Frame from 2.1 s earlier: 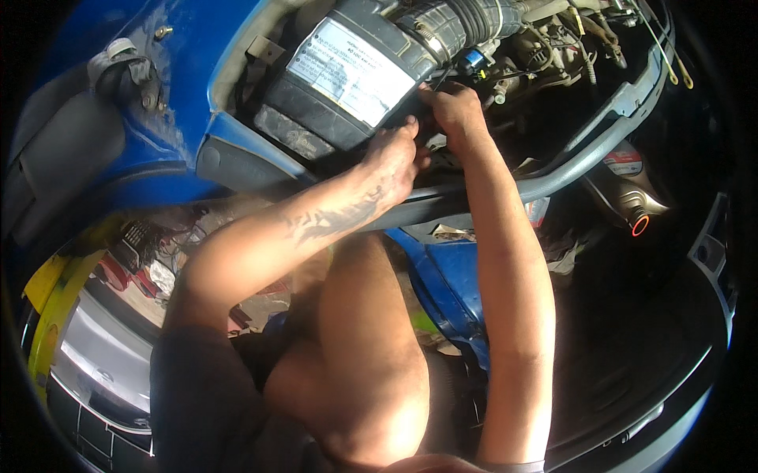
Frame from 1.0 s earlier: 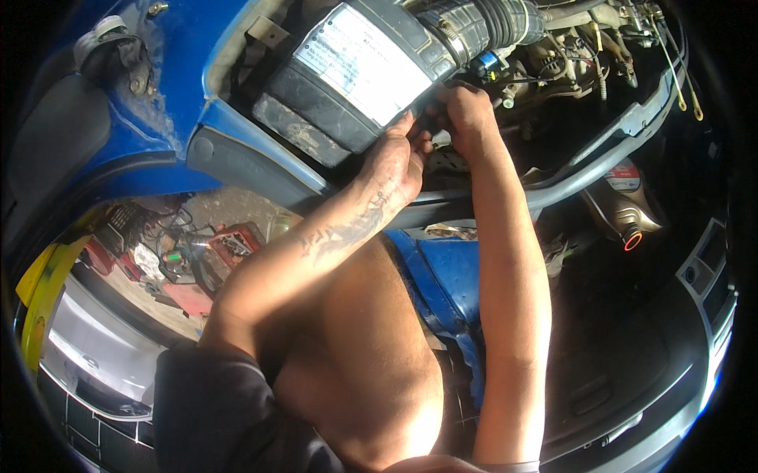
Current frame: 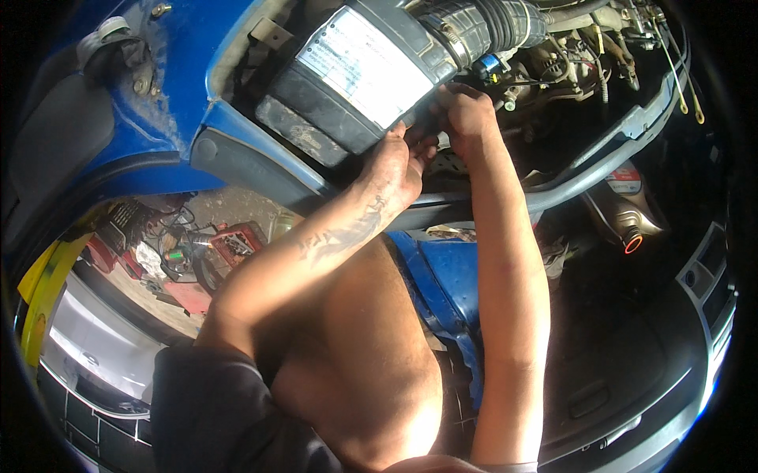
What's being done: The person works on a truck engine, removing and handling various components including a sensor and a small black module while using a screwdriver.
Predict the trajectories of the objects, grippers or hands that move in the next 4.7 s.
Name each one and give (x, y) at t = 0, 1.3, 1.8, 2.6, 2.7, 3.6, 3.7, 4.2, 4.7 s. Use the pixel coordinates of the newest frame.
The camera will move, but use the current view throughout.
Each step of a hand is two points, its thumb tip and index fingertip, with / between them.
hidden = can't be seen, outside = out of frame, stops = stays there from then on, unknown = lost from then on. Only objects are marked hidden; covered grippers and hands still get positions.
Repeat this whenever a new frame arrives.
orange-handled screwdriver: hidden (409, 118) (407, 118) (409, 116) (409, 109) hidden hidden hidden (396, 106)
left hand: (404, 113)/(420, 110) (398, 120)/(412, 117) (391, 121)/(411, 115) (394, 117)/(409, 110) (396, 111)/(408, 103) (410, 113)/(402, 104) (416, 116)/(409, 108) (396, 104)/(398, 104) (393, 94)/(408, 88)
right hand: (438, 88)/(435, 87) (430, 87)/(431, 90) (424, 92)/(430, 98) (428, 93)/(428, 97) (427, 83)/(428, 92) (414, 78)/(425, 82) (423, 82)/(433, 87) (422, 81)/(426, 86) (421, 85)/(421, 95)

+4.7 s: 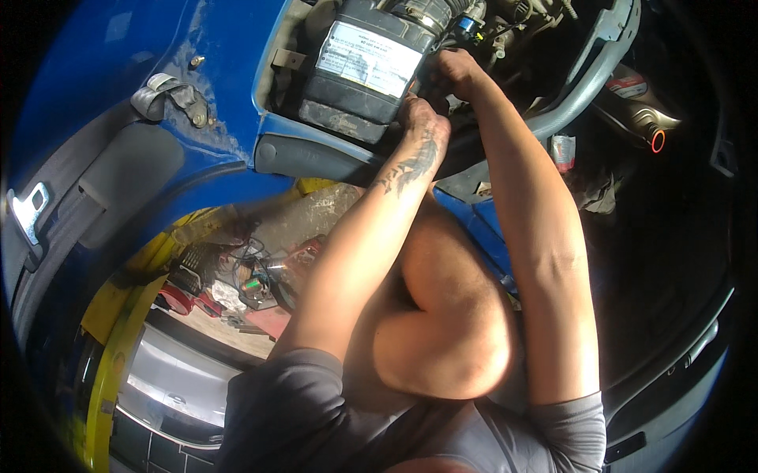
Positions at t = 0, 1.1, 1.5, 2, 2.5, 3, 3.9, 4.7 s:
left hand: (405, 80)/(416, 71) (412, 85)/(420, 76) (408, 86)/(423, 81) (406, 88)/(420, 82) (417, 88)/(428, 79) stops
right hand: (423, 64)/(427, 72) (439, 60)/(444, 65) (429, 60)/(445, 67) (428, 64)/(435, 67) (433, 65)/(448, 68) (440, 69)/(448, 75) (447, 73)/(451, 76) (448, 75)/(456, 76)

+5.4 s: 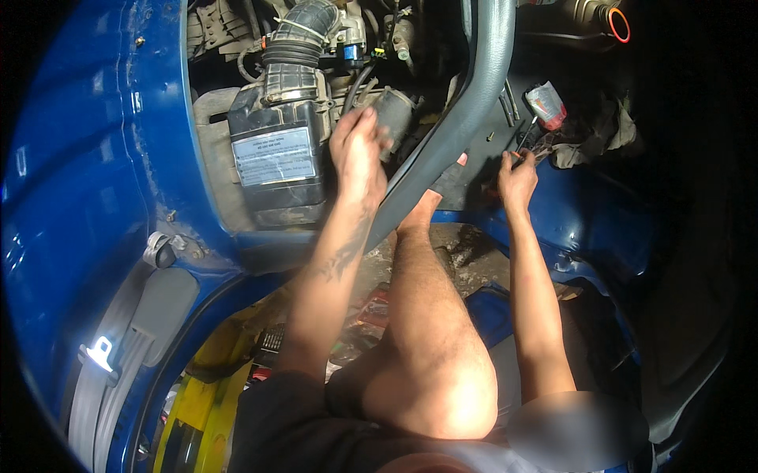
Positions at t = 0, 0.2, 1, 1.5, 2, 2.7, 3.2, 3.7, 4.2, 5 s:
orange-handled screwdriver: (521, 140) (501, 151) (494, 153) stops
sensor plug with yellow-green wire ends: (379, 54) (379, 54) (381, 47) (367, 61) (366, 67) hidden hidden hidden hidden hidden
left hand: (369, 112)/(371, 110) (377, 66)/(382, 67) (365, 49)/(374, 51) (360, 68)/(361, 62) (363, 67)/(360, 61) (351, 64)/(369, 61) (343, 57)/(366, 64) (345, 57)/(360, 62) (352, 72)/(369, 67) (350, 69)/(361, 67)
right hand: (508, 153)/(522, 150) (512, 145)/(530, 138) (476, 10)/outside (462, 3)/outside (459, 3)/outside (461, 2)/outside (455, 10)/outside (457, 9)/outside (457, 7)/outside (376, 62)/(363, 68)

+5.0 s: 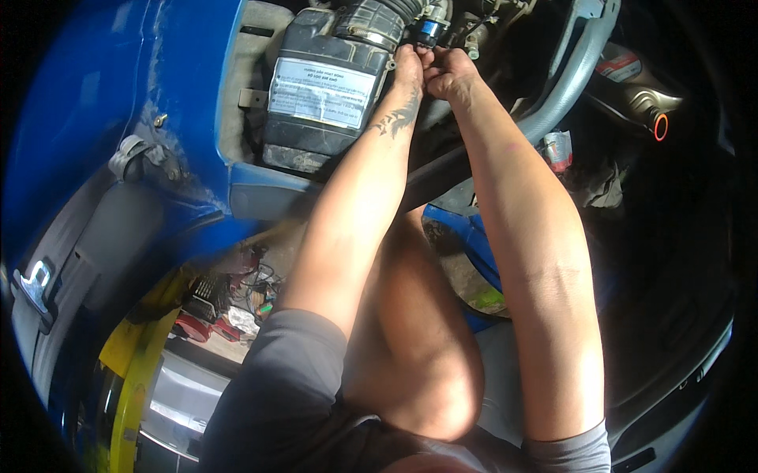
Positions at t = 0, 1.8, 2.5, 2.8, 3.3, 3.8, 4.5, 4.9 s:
left hand: (406, 43)/(419, 46) (433, 42)/(434, 44) (444, 62)/(445, 60) (438, 64)/(424, 57) (445, 64)/(433, 55) (445, 56)/(436, 48) stops
right hand: (434, 48)/(421, 48) (462, 95)/(460, 85) (464, 50)/(458, 64) (467, 49)/(477, 58) (463, 46)/(462, 48) (460, 42)/(458, 46) (461, 39)/(459, 46) (465, 32)/(465, 41)

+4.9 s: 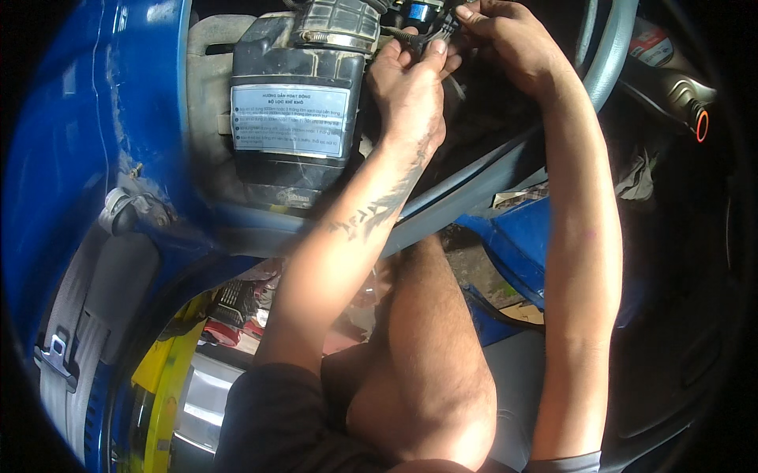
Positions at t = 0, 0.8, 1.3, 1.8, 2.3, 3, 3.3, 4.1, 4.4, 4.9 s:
sensor plug with yellow-green wire ends: (449, 24) (449, 39) (479, 50) (460, 44) (456, 41) (439, 39) (437, 35) hidden hidden hidden
left hand: (436, 42)/(425, 31) (422, 58)/(426, 46) (411, 45)/(410, 41) (413, 53)/(425, 49) (421, 44)/(418, 35) (417, 38)/(428, 40) (410, 37)/(423, 41) (397, 19)/(421, 35) (399, 14)/(424, 32) (404, 14)/(424, 28)
right hand: (457, 11)/(458, 21) (455, 43)/(453, 36) (483, 54)/(484, 48) (462, 59)/(459, 42) (445, 51)/(444, 45) (435, 44)/(440, 35) (432, 42)/(438, 32) (445, 32)/(434, 30) (441, 34)/(431, 29) (437, 28)/(429, 31)

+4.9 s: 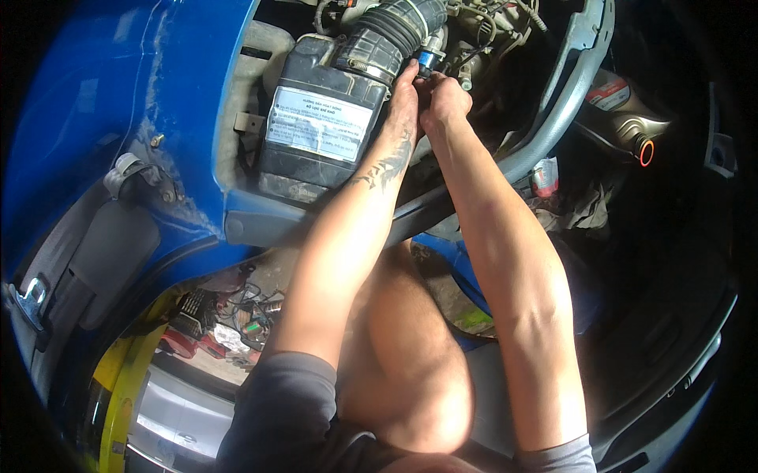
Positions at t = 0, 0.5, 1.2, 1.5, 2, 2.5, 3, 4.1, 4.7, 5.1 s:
left hand: (412, 58)/(425, 72) (411, 57)/(426, 69) (397, 59)/(425, 76) (399, 52)/(422, 75) (410, 58)/(427, 69) (411, 58)/(422, 64) (416, 57)/(429, 65) (431, 72)/(442, 90) (470, 109)/(441, 87) (531, 122)/(533, 109)
right hand: (435, 73)/(429, 74) (433, 71)/(428, 73) (430, 78)/(427, 78) (432, 79)/(429, 78) (431, 74)/(431, 77) (420, 63)/(424, 72) (427, 65)/(430, 72) (487, 90)/(495, 75) (510, 202)/(525, 194) (519, 196)/(535, 197)

